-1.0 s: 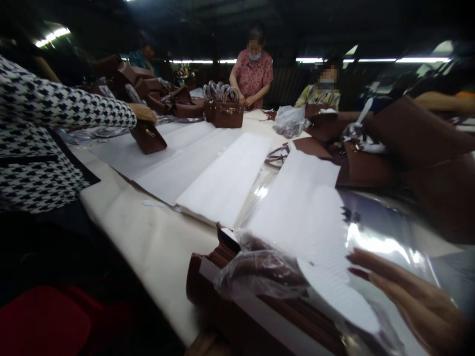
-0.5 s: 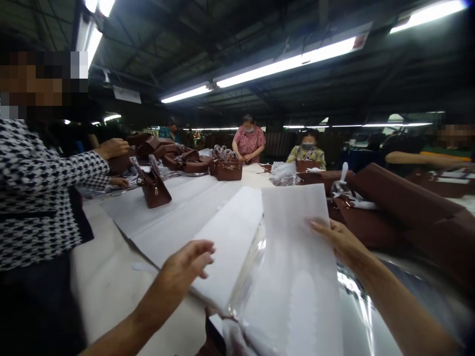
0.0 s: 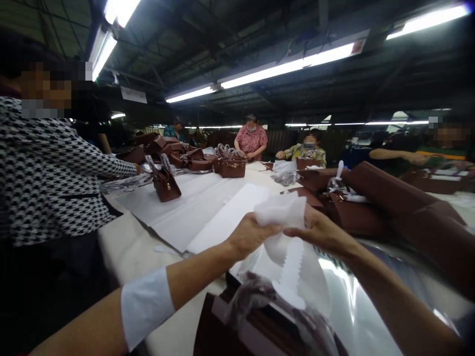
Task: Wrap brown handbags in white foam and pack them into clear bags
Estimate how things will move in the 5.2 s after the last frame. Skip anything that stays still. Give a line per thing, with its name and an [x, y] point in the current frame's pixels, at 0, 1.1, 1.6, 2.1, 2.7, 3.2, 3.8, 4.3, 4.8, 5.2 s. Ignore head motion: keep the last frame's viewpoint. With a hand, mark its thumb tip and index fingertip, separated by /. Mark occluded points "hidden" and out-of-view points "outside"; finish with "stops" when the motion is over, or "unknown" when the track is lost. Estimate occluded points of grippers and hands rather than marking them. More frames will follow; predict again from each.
brown leather handbag: [263, 331] outside outside outside outside outside outside outside outside outside
white foam sheet: [282, 242] [300, 295] outside [305, 332] [324, 267] [331, 259] [329, 255] [323, 242] [319, 246] [318, 248]
left hand: [285, 225]/[283, 218] [277, 322]/[283, 301] unknown

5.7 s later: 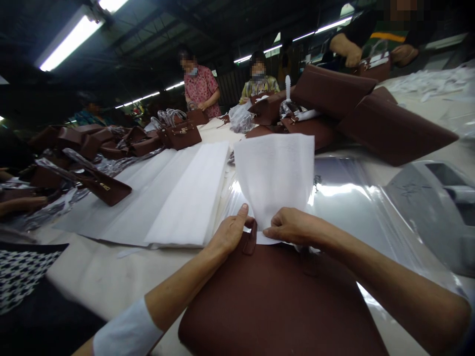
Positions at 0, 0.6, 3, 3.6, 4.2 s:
brown leather handbag: [278, 305] [278, 303] outside [270, 349] [265, 328]
white foam sheet: [275, 183] [280, 182] hidden [271, 345] [268, 333]
left hand: [247, 206]/[258, 227] [255, 216]/[261, 229] [304, 307]/[305, 296] outside outside
right hand: [268, 232]/[278, 240] [269, 228]/[277, 239] outside outside outside

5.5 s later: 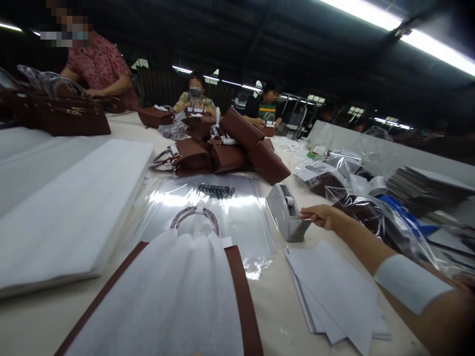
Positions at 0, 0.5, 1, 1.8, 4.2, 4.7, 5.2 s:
brown leather handbag: hidden hidden [172, 330] [183, 326] hidden [195, 329] [193, 337]
white foam sheet: hidden hidden [181, 295] [198, 283] hidden [203, 311] [211, 305]
piece of clear tape: [300, 216] [301, 247] outside hidden hidden hidden hidden
piece of clear tape: hidden hidden hidden hidden [308, 213] [265, 266] outside
right hand: [304, 204]/[303, 208] [307, 240]/[312, 247] outside outside [309, 213]/[309, 216] unknown

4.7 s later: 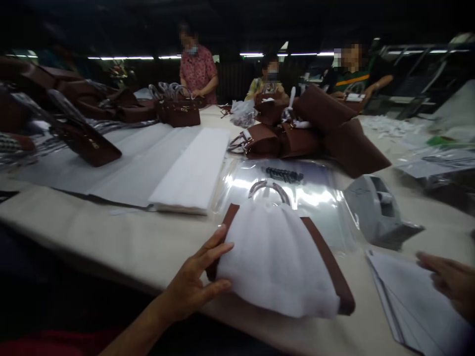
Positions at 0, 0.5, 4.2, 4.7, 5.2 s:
brown leather handbag: [281, 259] [290, 257] outside stops
white foam sheet: [276, 257] [286, 255] outside stops
clear plastic bag with black logo: [286, 193] [286, 193] [282, 198] [272, 196] [285, 196]
piece of clear tape: [347, 242] [234, 290] hidden hidden hidden
left hand: [227, 280]/[230, 243] [221, 292]/[220, 261] [263, 197]/[258, 199] unknown

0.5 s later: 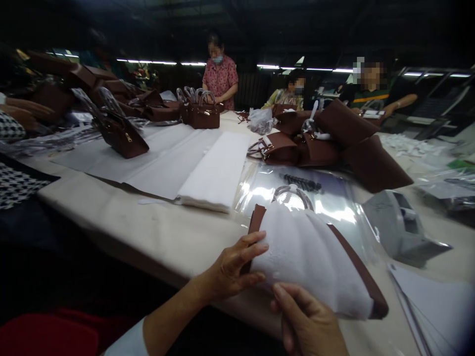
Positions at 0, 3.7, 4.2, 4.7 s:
brown leather handbag: [312, 262] outside stops
white foam sheet: [308, 259] outside stops
clear plastic bag with black logo: [304, 201] [302, 205] [293, 202] [307, 203]
left hand: [261, 280]/[268, 249] [288, 201]/[282, 203] unknown
right hand: [271, 281]/[267, 294] [310, 226]/[313, 215] [311, 230]/[314, 223] [340, 249]/[336, 256]

